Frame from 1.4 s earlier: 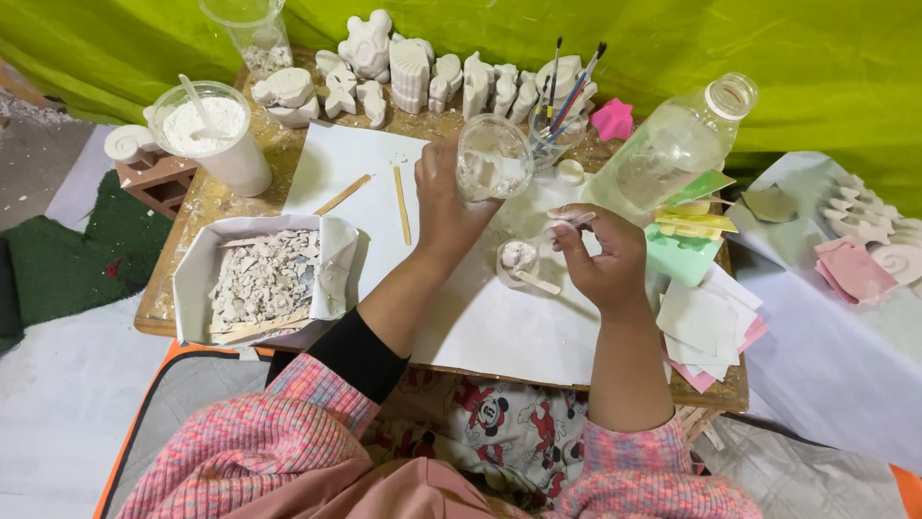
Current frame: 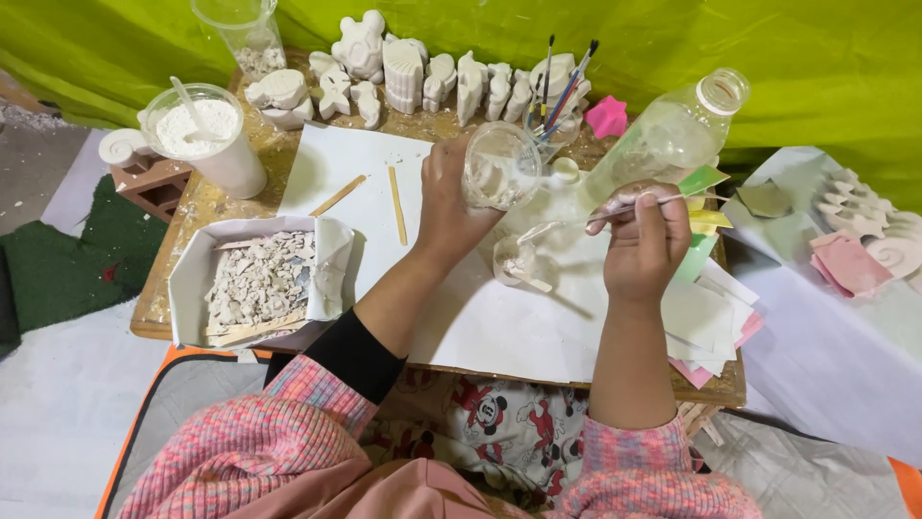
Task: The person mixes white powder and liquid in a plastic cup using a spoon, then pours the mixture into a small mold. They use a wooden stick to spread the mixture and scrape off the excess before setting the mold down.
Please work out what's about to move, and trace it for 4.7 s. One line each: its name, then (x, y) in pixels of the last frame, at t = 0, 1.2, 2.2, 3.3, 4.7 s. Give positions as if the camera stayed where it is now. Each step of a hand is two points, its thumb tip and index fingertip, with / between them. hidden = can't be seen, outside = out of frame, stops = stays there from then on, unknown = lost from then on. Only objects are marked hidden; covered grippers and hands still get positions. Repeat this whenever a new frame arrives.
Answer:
clear plastic spoon: (579, 221) (553, 194) (559, 178) (571, 178) (553, 180)
left hand: (516, 197)/(481, 136) (542, 209)/(506, 153) (499, 166)/(504, 155) (307, 203)/(305, 189) (482, 172)/(485, 150)
right hand: (652, 196)/(633, 203) (562, 204)/(573, 207) (592, 194)/(604, 191) (608, 189)/(622, 188) (586, 193)/(598, 192)

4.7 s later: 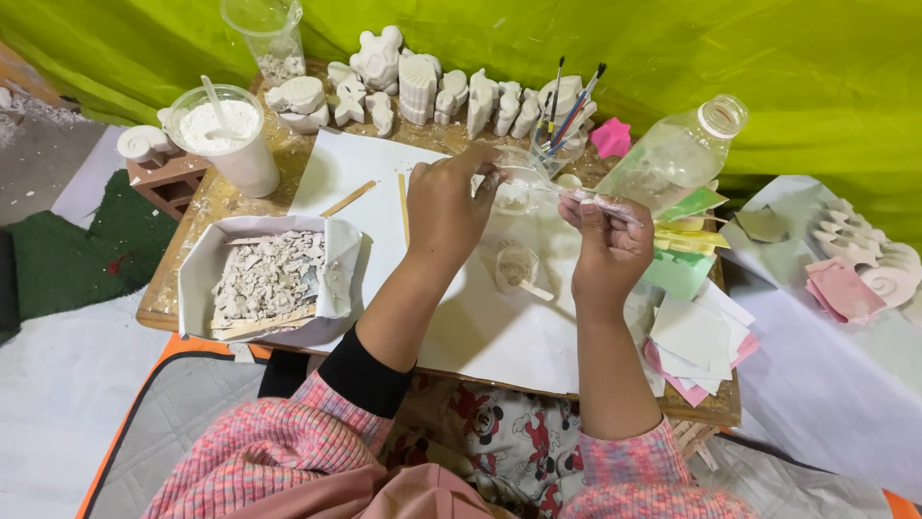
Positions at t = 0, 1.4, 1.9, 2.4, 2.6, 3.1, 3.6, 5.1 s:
clear plastic spoon: (562, 190) (555, 199) (548, 205) (539, 214) (538, 212) (539, 206) (539, 216) (550, 201)
left hand: (494, 180)/(499, 159) (374, 231)/(352, 208) (517, 236)/(476, 165) (502, 225)/(507, 166) (494, 218)/(513, 157) (500, 212)/(509, 150) (515, 218)/(521, 159) (513, 218)/(515, 157)
right hand: (593, 204)/(605, 204) (584, 209)/(598, 207) (563, 212)/(570, 209) (533, 216)/(536, 219) (533, 218)/(536, 221) (539, 215)/(540, 218) (533, 224)/(541, 222) (601, 201)/(588, 200)

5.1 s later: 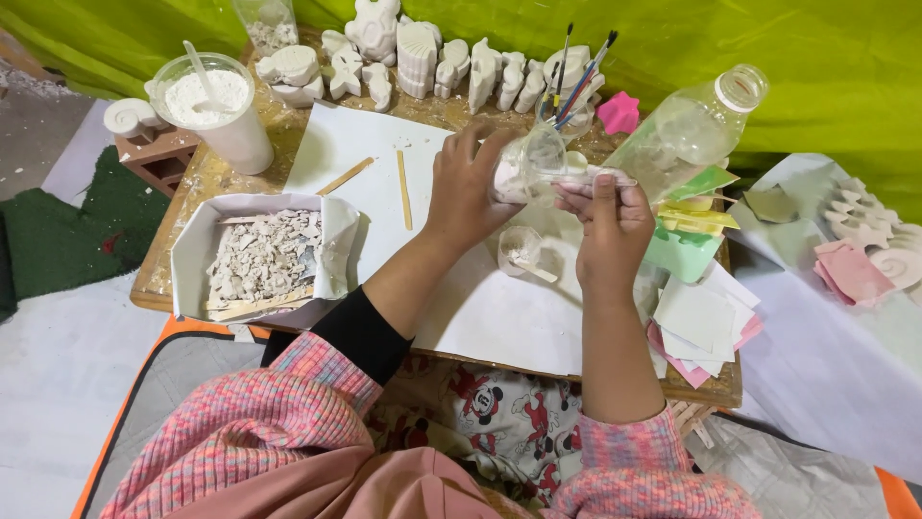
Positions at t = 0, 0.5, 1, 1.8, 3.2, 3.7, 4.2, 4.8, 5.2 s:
clear plastic cup with a little powder: (527, 166) (528, 162) (516, 150) (496, 136) (535, 176) (533, 171) (534, 168) (528, 160) (518, 152)
clear plastic spoon: (556, 177) (580, 173) (603, 177) (565, 213) (552, 193) (563, 189) (549, 198) (544, 186) (553, 172)
left hand: (517, 196)/(519, 130) (531, 196)/(515, 137) (519, 186)/(497, 130) (512, 168)/(466, 122) (533, 199)/(529, 138) (528, 195)/(523, 131) (516, 195)/(528, 126) (494, 176)/(510, 121) (515, 187)/(501, 122)
right hand: (610, 178)/(596, 177) (640, 174)/(625, 171) (672, 176)/(659, 168) (583, 201)/(567, 193) (553, 201)/(552, 196) (574, 199)/(571, 197) (551, 199)/(548, 200) (557, 187)/(553, 189) (608, 168)/(596, 172)

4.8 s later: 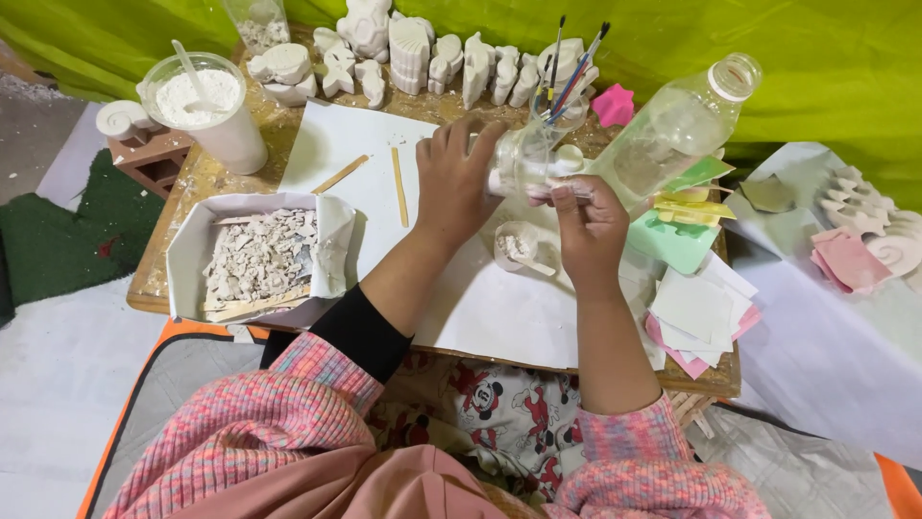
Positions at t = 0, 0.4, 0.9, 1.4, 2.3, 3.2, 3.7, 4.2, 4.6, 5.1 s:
clear plastic cup with a little powder: (526, 160) (515, 152) (505, 143) (487, 130) (495, 134) (509, 149) (525, 161) (469, 123) stops
clear plastic spoon: (542, 186) (550, 172) (584, 175) (581, 201) (554, 218) (576, 219) (581, 179) (497, 132) (513, 122) (513, 122)
left hand: (492, 176)/(507, 121) (513, 186)/(498, 122) (511, 174)/(480, 118) (502, 162)/(455, 110) (510, 172)/(460, 113) (533, 179)/(488, 129) (544, 197)/(509, 137) (497, 152)/(445, 104) (474, 168)/(436, 137) (534, 283)/(517, 224)
right hand: (555, 187)/(551, 189) (605, 167)/(593, 172) (650, 167)/(635, 166) (636, 166)/(622, 166) (545, 218)/(544, 197) (611, 223)/(595, 202) (625, 195)/(621, 171) (645, 172)/(686, 158) (625, 145)/(745, 141) (608, 144)/(736, 140)

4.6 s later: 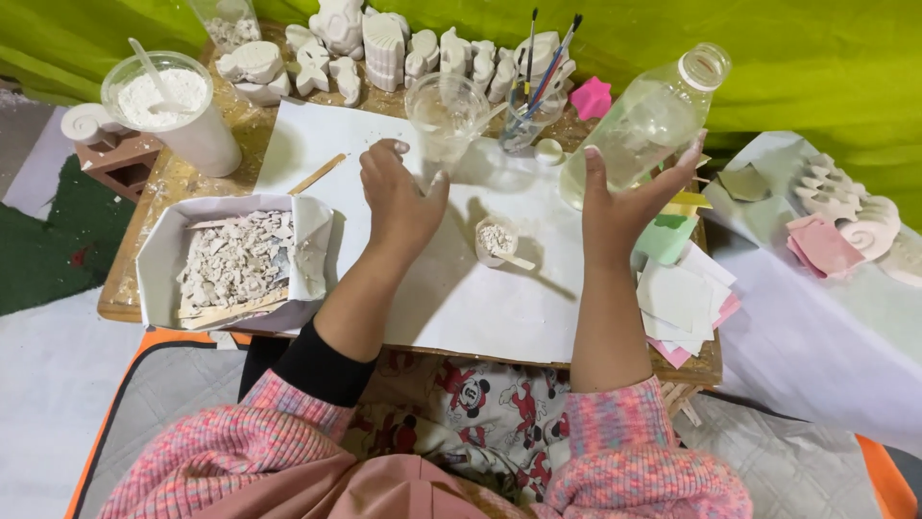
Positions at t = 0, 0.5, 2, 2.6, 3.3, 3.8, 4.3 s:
small plastic cup with stirring stick: (496, 241) (495, 247) (536, 203) (528, 207) (512, 213) stops
clear plastic water bottle: (645, 124) (646, 128) (614, 149) (588, 163) (587, 176) (606, 177) (619, 176)
left hand: (443, 172)/(404, 143) (507, 283)/(489, 225) (560, 238)/(544, 181) (555, 243)/(537, 195) (541, 246)/(520, 204) stops
right hand: (588, 144)/(700, 137) (573, 144)/(692, 136) (556, 167)/(651, 138) (563, 162)/(631, 157) (567, 156)/(627, 164) (565, 167)/(626, 169) (586, 167)/(629, 172)

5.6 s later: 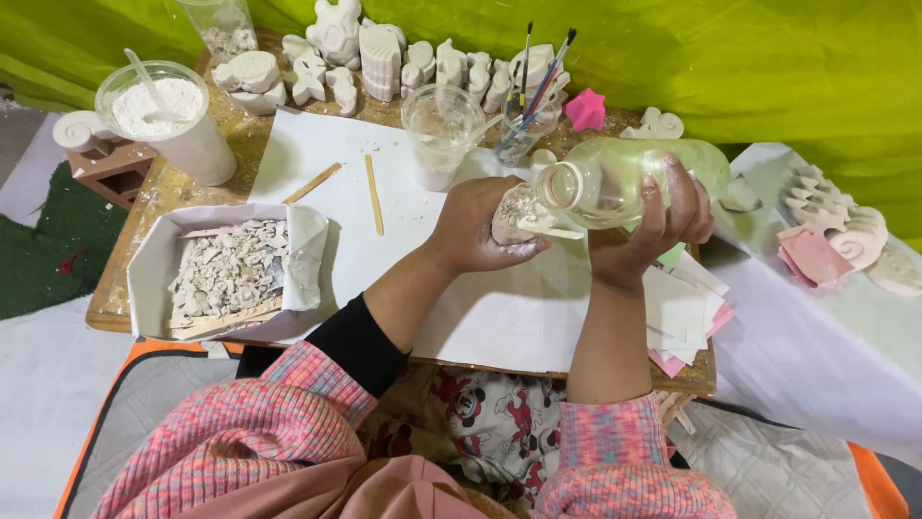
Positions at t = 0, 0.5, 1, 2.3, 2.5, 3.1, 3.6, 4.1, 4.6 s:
small plastic cup with stirring stick: (521, 213) (522, 212) (523, 210) (521, 209) (520, 209) (521, 209) (523, 198) (530, 201) (515, 186)
clear plastic water bottle: (634, 182) (635, 181) (637, 179) (634, 179) (627, 178) (600, 172) (632, 149) (641, 136) (632, 135)
left hand: (550, 242)/(529, 203) (552, 237)/(529, 200) (554, 240)/(527, 202) (552, 238)/(528, 196) (551, 238)/(527, 195) (548, 239)/(526, 198) (550, 227)/(524, 186) (556, 227)/(532, 187) (541, 210)/(514, 176)
right hand: (594, 174)/(641, 181) (592, 174)/(643, 180) (598, 182)/(641, 179) (590, 180)/(637, 180) (586, 175)/(632, 176) (578, 160)/(638, 165) (581, 153)/(695, 148) (585, 151)/(683, 133) (613, 179)/(642, 149)

